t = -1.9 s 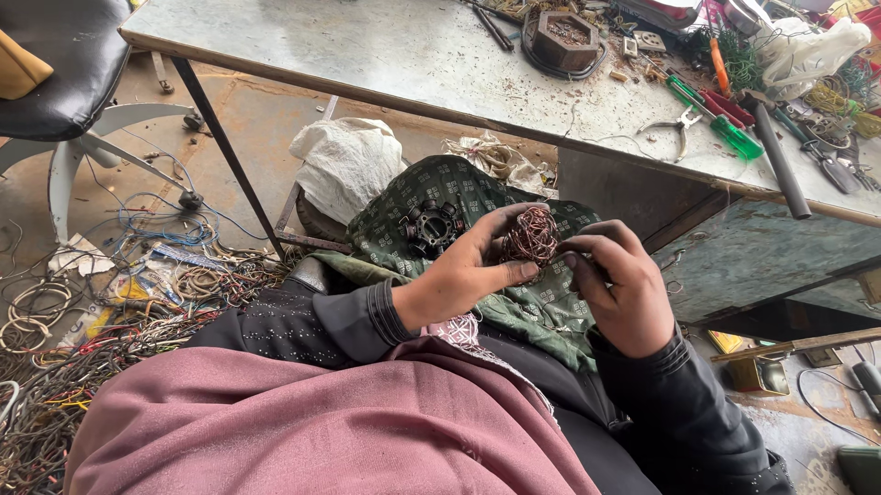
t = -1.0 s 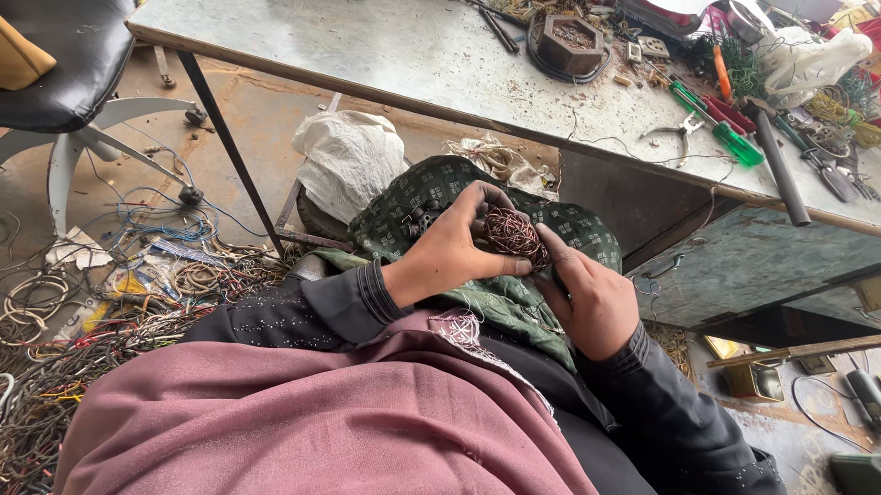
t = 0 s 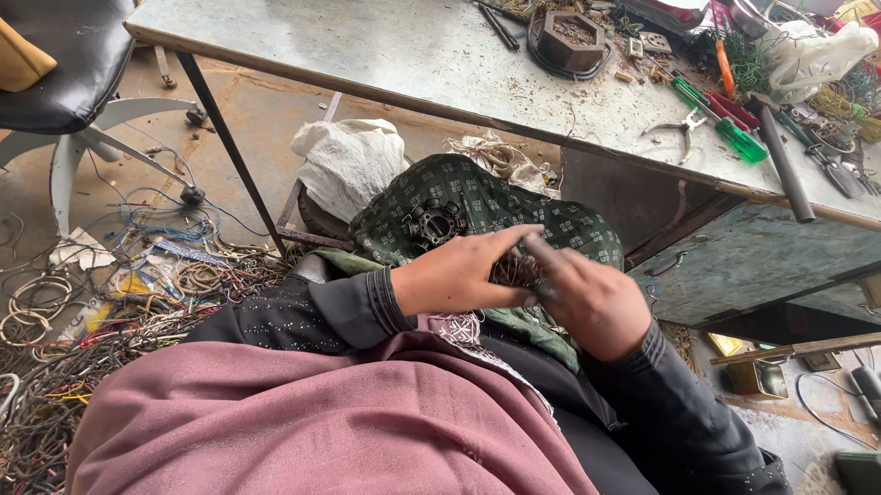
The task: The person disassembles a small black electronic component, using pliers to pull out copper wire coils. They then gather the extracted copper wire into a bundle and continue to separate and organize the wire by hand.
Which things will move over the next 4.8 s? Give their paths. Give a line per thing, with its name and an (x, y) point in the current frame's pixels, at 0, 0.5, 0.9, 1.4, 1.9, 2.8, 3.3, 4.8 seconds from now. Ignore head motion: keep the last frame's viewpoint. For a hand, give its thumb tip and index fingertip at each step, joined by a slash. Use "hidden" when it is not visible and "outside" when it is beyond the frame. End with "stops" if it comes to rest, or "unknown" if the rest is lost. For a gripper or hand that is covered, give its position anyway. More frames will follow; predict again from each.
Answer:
tangled copper wire bundle: (518, 265) (508, 237) (514, 245) (524, 247) (522, 283) (519, 278) (509, 241) (508, 267)
left hand: (532, 306)/(536, 227) (528, 250)/(527, 214) (520, 242)/(522, 217) (530, 268)/(537, 221) (497, 318)/(514, 253) (530, 316)/(550, 262) (520, 253)/(536, 222) (522, 308)/(510, 256)
right hand: (540, 298)/(532, 240) (509, 293)/(541, 226) (506, 303)/(540, 211) (539, 275)/(566, 215) (552, 301)/(540, 251) (589, 282)/(591, 270) (593, 289)/(585, 273) (562, 304)/(557, 289)

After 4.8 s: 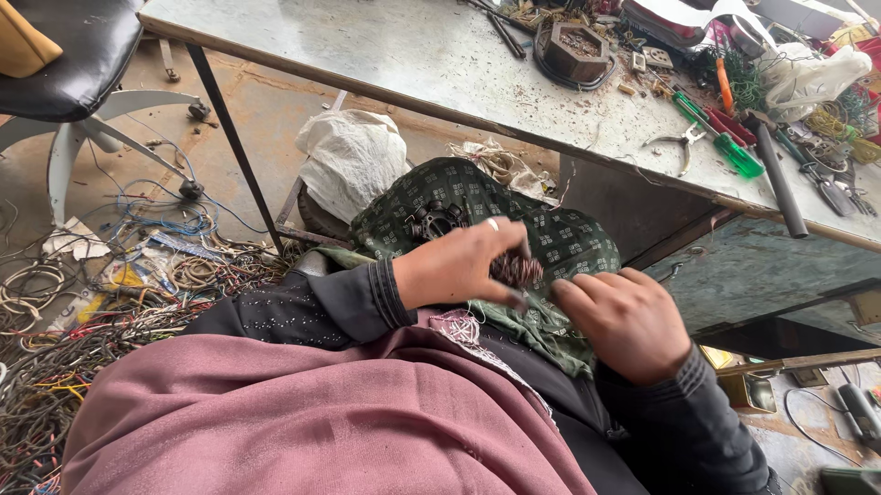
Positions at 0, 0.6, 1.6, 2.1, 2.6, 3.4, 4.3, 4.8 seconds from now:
tangled copper wire bundle: (515, 268) (539, 307) (510, 267) (513, 258) (529, 199) (498, 154) (528, 115) (563, 253)
left hand: (528, 309)/(517, 257) (521, 339)/(557, 298) (521, 301)/(524, 260) (526, 274)/(536, 249) (507, 149)/(563, 108) (457, 116)/(514, 112) (479, 117)/(498, 99) (566, 230)/(594, 212)
right hand: (568, 307)/(563, 292) (568, 292)/(543, 288) (543, 297)/(547, 285) (564, 297)/(570, 241) (565, 265)/(582, 210) (670, 238)/(645, 208) (571, 266)/(554, 234) (607, 257)/(605, 247)

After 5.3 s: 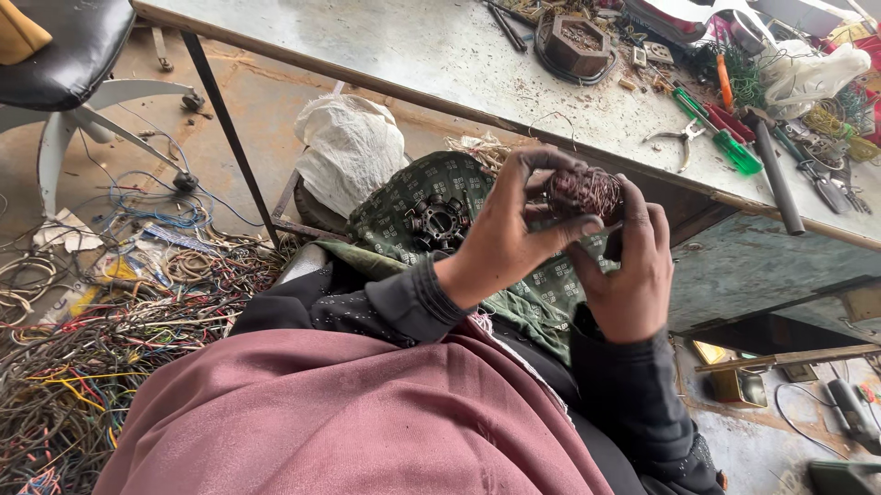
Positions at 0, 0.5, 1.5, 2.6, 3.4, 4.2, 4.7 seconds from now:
tangled copper wire bundle: (582, 194) (562, 229) (561, 192) (602, 282) (621, 241) (602, 197) (597, 217)
left hand: (592, 228)/(567, 166) (580, 274)/(565, 185) (580, 217)/(579, 161) (585, 299)/(617, 260) (588, 245)/(614, 209) (577, 224)/(603, 196) (597, 269)/(607, 155)
right hand: (581, 238)/(623, 181) (582, 266)/(580, 204) (583, 236)/(598, 199) (640, 322)/(625, 239) (624, 285)/(643, 196) (609, 237)/(587, 225) (634, 229)/(597, 213)

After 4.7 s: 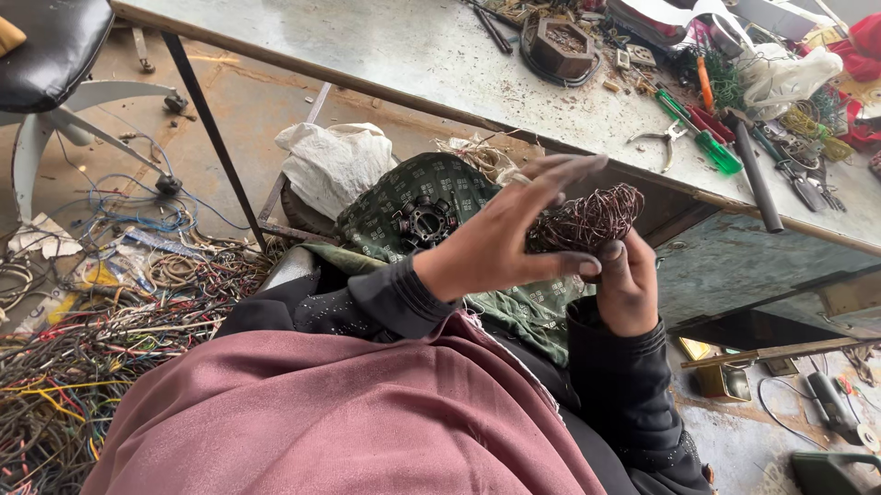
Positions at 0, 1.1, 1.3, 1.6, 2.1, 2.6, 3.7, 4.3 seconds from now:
tangled copper wire bundle: (588, 221) (595, 225) (592, 217) (593, 199) (603, 217) (591, 229) (567, 207) (580, 227)
left hand: (588, 273)/(599, 161) (565, 268)/(586, 182) (569, 258)/(592, 189) (574, 243)/(580, 165) (578, 254)/(600, 191) (575, 270)/(597, 195) (576, 230)/(563, 157) (567, 220)/(577, 182)
right hand: (624, 234)/(588, 217) (605, 246)/(600, 220) (614, 240)/(607, 217) (610, 224)/(595, 210) (594, 241)/(593, 209) (568, 257)/(603, 199) (582, 238)/(627, 195) (597, 256)/(613, 200)

